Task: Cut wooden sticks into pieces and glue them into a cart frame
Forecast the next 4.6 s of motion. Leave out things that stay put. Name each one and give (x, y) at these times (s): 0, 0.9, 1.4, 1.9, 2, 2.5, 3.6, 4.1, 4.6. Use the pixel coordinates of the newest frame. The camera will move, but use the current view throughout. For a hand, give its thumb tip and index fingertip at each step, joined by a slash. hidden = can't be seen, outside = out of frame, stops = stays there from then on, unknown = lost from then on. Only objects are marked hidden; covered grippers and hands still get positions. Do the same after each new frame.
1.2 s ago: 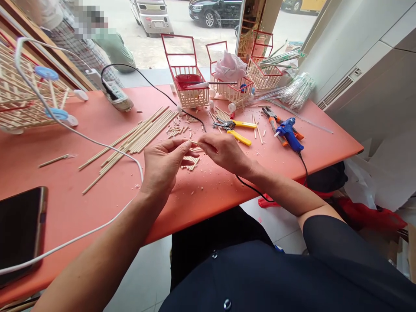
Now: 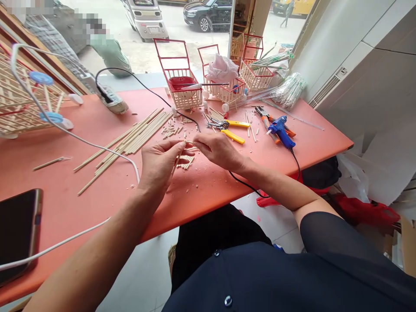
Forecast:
right hand: (193, 140)/(198, 151) (192, 143)/(199, 153) (193, 145)/(201, 154) (187, 147)/(196, 151) (188, 148)/(197, 151) (192, 143)/(197, 150) stops

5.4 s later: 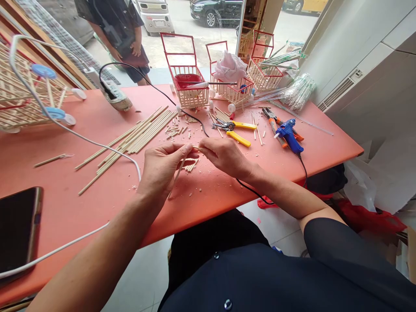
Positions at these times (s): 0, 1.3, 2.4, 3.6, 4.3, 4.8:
left hand: (198, 145)/(194, 149) (187, 146)/(190, 145) (201, 153)/(192, 151) (189, 143)/(188, 156) (182, 140)/(184, 144) (196, 149)/(192, 155)

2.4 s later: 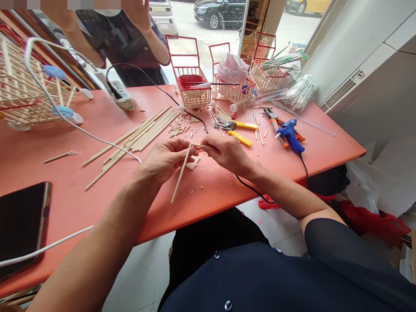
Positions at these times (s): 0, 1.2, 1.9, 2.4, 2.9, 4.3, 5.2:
left hand: (204, 151)/(194, 150) (192, 141)/(190, 154) (185, 139)/(187, 143) (199, 147)/(194, 153) (197, 148)/(194, 153) (197, 147)/(190, 152) (198, 148)/(191, 154)
right hand: (199, 144)/(206, 153) (199, 146)/(204, 153) (199, 146)/(205, 154) (199, 146)/(204, 154) (198, 147)/(205, 155) (198, 141)/(199, 148) (199, 147)/(202, 155)

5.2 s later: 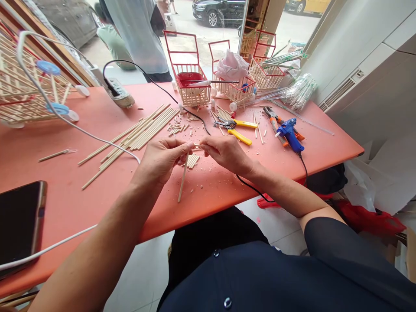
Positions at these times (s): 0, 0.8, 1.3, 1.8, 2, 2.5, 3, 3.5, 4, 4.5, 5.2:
wooden stick with short glued crosspiece: (184, 175) (170, 161) (169, 160) (167, 159) (168, 159) (168, 160) (169, 160) (168, 160) (165, 158) (168, 159) (152, 153)
yellow-handled cutting pliers: (235, 128) (235, 128) (235, 128) (235, 128) (235, 128) (236, 127) (236, 125) (243, 123) stops
loose wooden stick: hidden (213, 144) (210, 146) (221, 123) (219, 124) (217, 124) (217, 124) (216, 121) (218, 133) stops
loose wooden stick: hidden (214, 147) (210, 150) (220, 125) (218, 126) (215, 123) (215, 123) (213, 120) (218, 134) (220, 136) (221, 137)
left hand: (198, 147)/(191, 153) (169, 129)/(168, 128) (164, 129)/(163, 128) (164, 126)/(158, 127) (169, 126)/(162, 126) (167, 127)/(163, 126) (168, 128)/(160, 127) (172, 125)/(162, 128) (164, 126)/(158, 124) (163, 129)/(162, 128) (141, 121)/(143, 116)
right hand: (198, 146)/(202, 153) (239, 99)/(232, 109) (221, 143)/(217, 145) (231, 129)/(228, 130) (227, 132)/(224, 134) (236, 124)/(232, 126) (235, 125)/(231, 127) (221, 125)/(218, 124) (227, 135)/(223, 136) (228, 136)/(227, 138) (225, 134)/(225, 135)

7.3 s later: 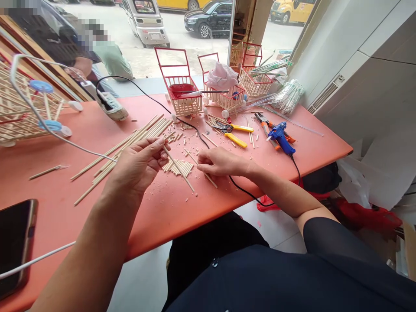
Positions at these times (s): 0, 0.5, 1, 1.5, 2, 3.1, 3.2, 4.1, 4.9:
yellow-handled cutting pliers: (231, 133) (228, 133) (236, 112) (242, 97) (239, 99) (220, 130) stops
loose wooden stick: (249, 131) (249, 131) (249, 131) (249, 131) (249, 131) (249, 131) (248, 133) (224, 127) (197, 172)
right hand: (200, 167)/(204, 169) (223, 138)/(226, 136) (239, 117)/(239, 123) (241, 103)/(243, 111) (240, 106)/(240, 112) (245, 127)/(249, 126) (244, 131)/(246, 129) (243, 133)/(246, 139) (209, 170)/(215, 178)

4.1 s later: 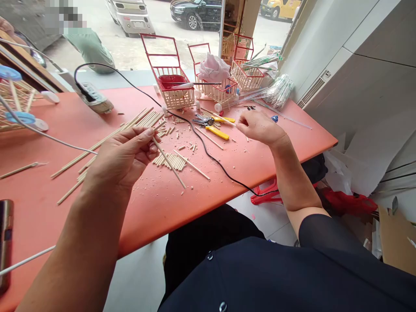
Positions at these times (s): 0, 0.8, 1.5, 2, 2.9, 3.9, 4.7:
loose wooden stick: (219, 117) (193, 163) (194, 164) (194, 164) (209, 140) (235, 140) (240, 139)
right hand: (237, 126)/(239, 132) (204, 164)/(210, 171) (205, 164)/(208, 171) (202, 164)/(206, 169) (218, 144)/(221, 152) (232, 133)/(232, 129) (215, 126)/(221, 129)

